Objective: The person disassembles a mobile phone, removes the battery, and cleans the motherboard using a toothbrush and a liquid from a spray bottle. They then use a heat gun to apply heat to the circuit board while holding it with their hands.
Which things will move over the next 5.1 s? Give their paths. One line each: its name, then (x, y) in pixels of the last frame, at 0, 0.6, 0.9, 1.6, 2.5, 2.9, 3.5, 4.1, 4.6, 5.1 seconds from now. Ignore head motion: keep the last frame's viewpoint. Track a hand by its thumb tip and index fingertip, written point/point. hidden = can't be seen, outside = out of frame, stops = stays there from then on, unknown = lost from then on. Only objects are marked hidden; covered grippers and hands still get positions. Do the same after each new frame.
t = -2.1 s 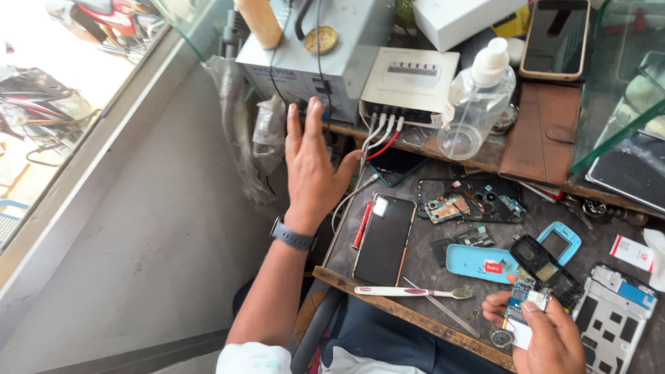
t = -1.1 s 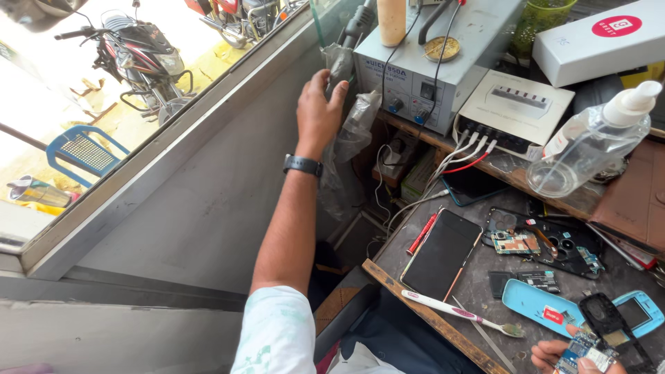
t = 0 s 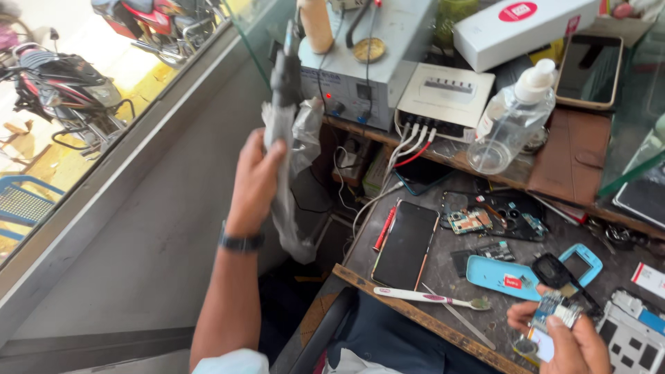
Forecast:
gray heat gun with plastic-wrapped handle: (283, 99) (437, 328) (446, 332) (461, 337) (452, 328) (456, 330) (462, 336) (466, 340) (464, 334) (458, 331)
small blue phone circuit board: (553, 315) (610, 320) (610, 327) (603, 332) (596, 333) (598, 334) (598, 333) (594, 332) (596, 334) (600, 334)
left hand: (285, 143)/(286, 138) (380, 350)/(384, 311) (386, 355)/(385, 317) (397, 360)/(397, 320) (390, 354)/(390, 317) (391, 355)/(391, 318) (396, 358)/(394, 320) (399, 363)/(399, 321) (399, 361)/(397, 320) (395, 358)/(393, 318)
right hand: (558, 321)/(545, 292) (612, 327)/(604, 299) (611, 335)/(603, 305) (602, 338)/(590, 308) (598, 339)/(587, 309) (599, 338)/(587, 309) (599, 336)/(591, 307) (592, 338)/(589, 307) (595, 338)/(590, 308) (599, 337)/(592, 307)

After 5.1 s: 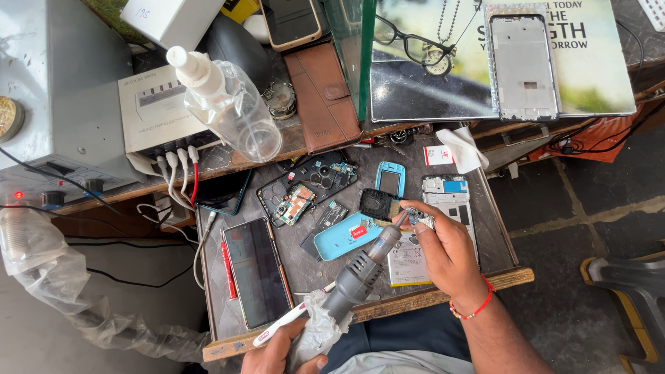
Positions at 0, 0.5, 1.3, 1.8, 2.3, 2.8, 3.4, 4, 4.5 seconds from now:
gray heat gun with plastic-wrapped handle: (344, 295) (344, 295) (353, 302) (358, 302) (357, 298) stops
right hand: (419, 223)/(402, 202) (421, 222)/(404, 202) (430, 217)/(406, 199) (440, 214)/(409, 195) (439, 216)/(410, 195) (443, 216)/(413, 194) stops

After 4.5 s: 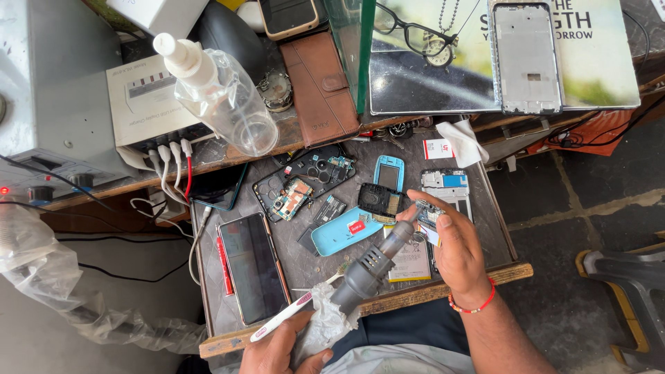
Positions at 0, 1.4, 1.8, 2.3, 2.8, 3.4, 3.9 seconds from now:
right hand: (445, 215)/(412, 194) (454, 205)/(415, 193) (451, 204)/(415, 194) (442, 208)/(406, 198) (437, 211)/(406, 198) (445, 209)/(409, 193) (454, 206)/(409, 188)

